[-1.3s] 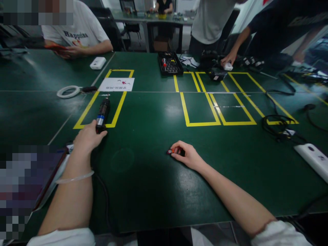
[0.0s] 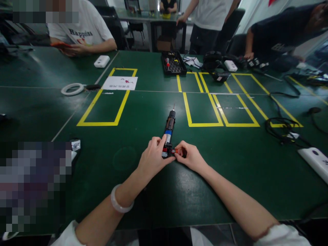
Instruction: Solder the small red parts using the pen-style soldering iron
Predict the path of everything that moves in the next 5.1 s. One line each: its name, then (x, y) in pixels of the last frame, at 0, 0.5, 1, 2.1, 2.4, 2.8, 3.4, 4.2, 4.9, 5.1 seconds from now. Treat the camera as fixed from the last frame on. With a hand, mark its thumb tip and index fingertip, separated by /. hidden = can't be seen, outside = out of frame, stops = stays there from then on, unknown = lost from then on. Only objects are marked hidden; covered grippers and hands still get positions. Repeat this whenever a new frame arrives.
black and blue pen-style electric tool: (169, 133) (169, 133) (167, 131) (101, 115) (100, 115) (100, 114) (100, 117) stops
small red switch part: (174, 151) (171, 151) (165, 150) (101, 130) (100, 131) (96, 126) (171, 156) (172, 154) stops
left hand: (173, 158)/(167, 136) (173, 156)/(166, 136) (165, 152)/(163, 133) (105, 132)/(95, 126) (105, 132)/(96, 130) (102, 127)/(96, 127) (172, 154)/(175, 145) (172, 158)/(170, 153) (162, 148)/(161, 144) (123, 131)/(114, 120)
right hand: (176, 155)/(177, 153) (174, 153)/(173, 153) (178, 149)/(175, 147) (177, 150)/(173, 149) (177, 150)/(173, 149) (177, 150)/(173, 149) (172, 160)/(170, 154) (173, 157)/(173, 155) (174, 156)/(173, 153) (175, 155)/(173, 151)

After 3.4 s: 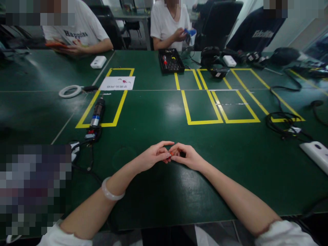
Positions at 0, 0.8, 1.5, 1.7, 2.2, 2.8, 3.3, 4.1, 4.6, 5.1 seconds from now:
black and blue pen-style electric tool: (96, 118) (96, 118) (96, 118) (96, 118) (100, 118) (159, 127) (168, 131) (166, 129) (122, 118) (95, 117)
small red switch part: (170, 155) (171, 153) (171, 151) (171, 151) (171, 150) (174, 146) (175, 145) (168, 146) hidden hidden
left hand: (171, 153)/(174, 144) (171, 157)/(170, 152) (161, 147)/(160, 143) (122, 131)/(112, 121) (110, 135)/(98, 124) (165, 150)/(158, 130) (174, 155)/(168, 134) (170, 147)/(165, 130) (124, 134)/(116, 124) (102, 129)/(91, 124)
right hand: (171, 159)/(170, 153) (172, 156)/(172, 154) (173, 154)/(172, 151) (174, 154)/(172, 150) (174, 154)/(173, 149) (178, 149)/(177, 147) (177, 149)/(176, 146) (180, 148)/(177, 145) stops

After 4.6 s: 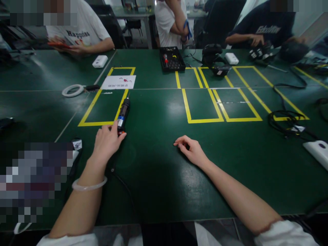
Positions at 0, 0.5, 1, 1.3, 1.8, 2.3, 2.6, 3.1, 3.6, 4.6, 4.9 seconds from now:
black and blue pen-style electric tool: (122, 116) (96, 115) (96, 114) (94, 117) (94, 117) (94, 117) (94, 117) (94, 117) (94, 117) (111, 117) (144, 121)
small red switch part: hidden hidden hidden (142, 128) (169, 151) (170, 149) (170, 149) (170, 149) (170, 149) (171, 147) (172, 145)
left hand: (125, 133)/(117, 123) (104, 128)/(92, 123) (102, 128)/(95, 127) (141, 133)/(143, 129) (168, 148)/(173, 139) (171, 151)/(170, 151) (171, 153)/(170, 150) (171, 153)/(169, 149) (154, 140)/(153, 130) (125, 134)/(112, 124) (152, 141)/(145, 127)
right hand: (180, 145)/(176, 144) (179, 146)/(176, 144) (179, 146)/(175, 145) (179, 146)/(175, 144) (171, 155)/(170, 151) (171, 152)/(171, 148) (172, 151)/(172, 148) (173, 153)/(171, 149) (173, 152)/(172, 148) (173, 151)/(173, 148) (175, 148)/(175, 145)

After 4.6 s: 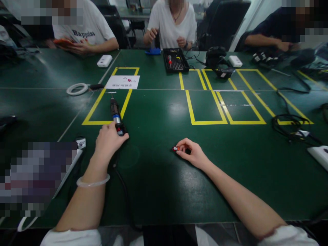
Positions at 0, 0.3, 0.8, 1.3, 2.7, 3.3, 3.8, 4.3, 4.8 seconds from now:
black and blue pen-style electric tool: (116, 117) (150, 122) (173, 130) (174, 130) (105, 113) stops
small red switch part: (175, 148) (176, 146) (179, 146) (177, 146) hidden (103, 125) (170, 146) (174, 152) (175, 151)
left hand: (128, 133)/(116, 124) (156, 142)/(149, 127) (176, 154)/(172, 135) (177, 154)/(172, 134) (111, 126)/(100, 121) (108, 125)/(102, 125) (170, 146)/(173, 135) (172, 147)/(174, 151) (174, 153)/(174, 150)
right hand: (177, 152)/(177, 149) (179, 149)/(179, 146) (181, 149)/(181, 146) (182, 147)/(179, 147) (182, 147)/(179, 146) (182, 147)/(178, 146) (178, 152)/(175, 146) (176, 156)/(175, 151) (176, 155)/(175, 149)

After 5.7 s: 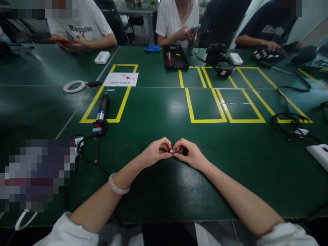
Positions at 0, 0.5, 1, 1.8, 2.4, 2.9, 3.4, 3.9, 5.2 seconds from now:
black and blue pen-style electric tool: (102, 113) (103, 110) (126, 116) (172, 128) (172, 126) (161, 121) (115, 114) (105, 112) (105, 113)
small red switch part: (172, 151) (173, 150) (174, 148) (178, 143) (174, 142) (158, 140) (111, 131) (105, 129) (174, 149)
left hand: (173, 157)/(171, 150) (119, 126)/(107, 113) unknown
right hand: (175, 154)/(174, 151) (176, 153)/(175, 149) (176, 152)/(175, 148) (181, 146)/(180, 143) (184, 145)/(180, 140) (184, 146)/(178, 143) (183, 147)/(177, 146) (182, 146)/(176, 147) (174, 153)/(174, 148)

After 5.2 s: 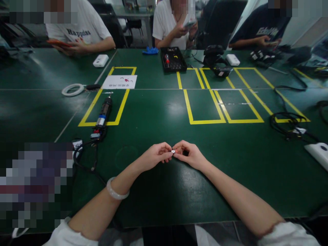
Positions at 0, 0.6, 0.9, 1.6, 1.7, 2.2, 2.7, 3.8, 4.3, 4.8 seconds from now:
black and blue pen-style electric tool: (103, 118) (103, 118) (103, 118) (103, 118) (103, 118) (106, 118) (146, 124) (169, 131) (168, 129) (123, 117)
left hand: (174, 154)/(172, 153) (174, 156)/(173, 153) (173, 155)/(172, 151) (144, 134)/(142, 125) (126, 130)/(118, 118) (116, 135)/(106, 127) (155, 143)/(148, 128) (175, 152)/(169, 133) (170, 148)/(168, 132) (128, 132)/(123, 120)
right hand: (174, 155)/(173, 150) (173, 155)/(173, 153) (174, 155)/(173, 152) (176, 154)/(174, 150) (176, 154)/(174, 150) (176, 154)/(174, 149) (177, 151)/(176, 146) (182, 148)/(177, 146) stops

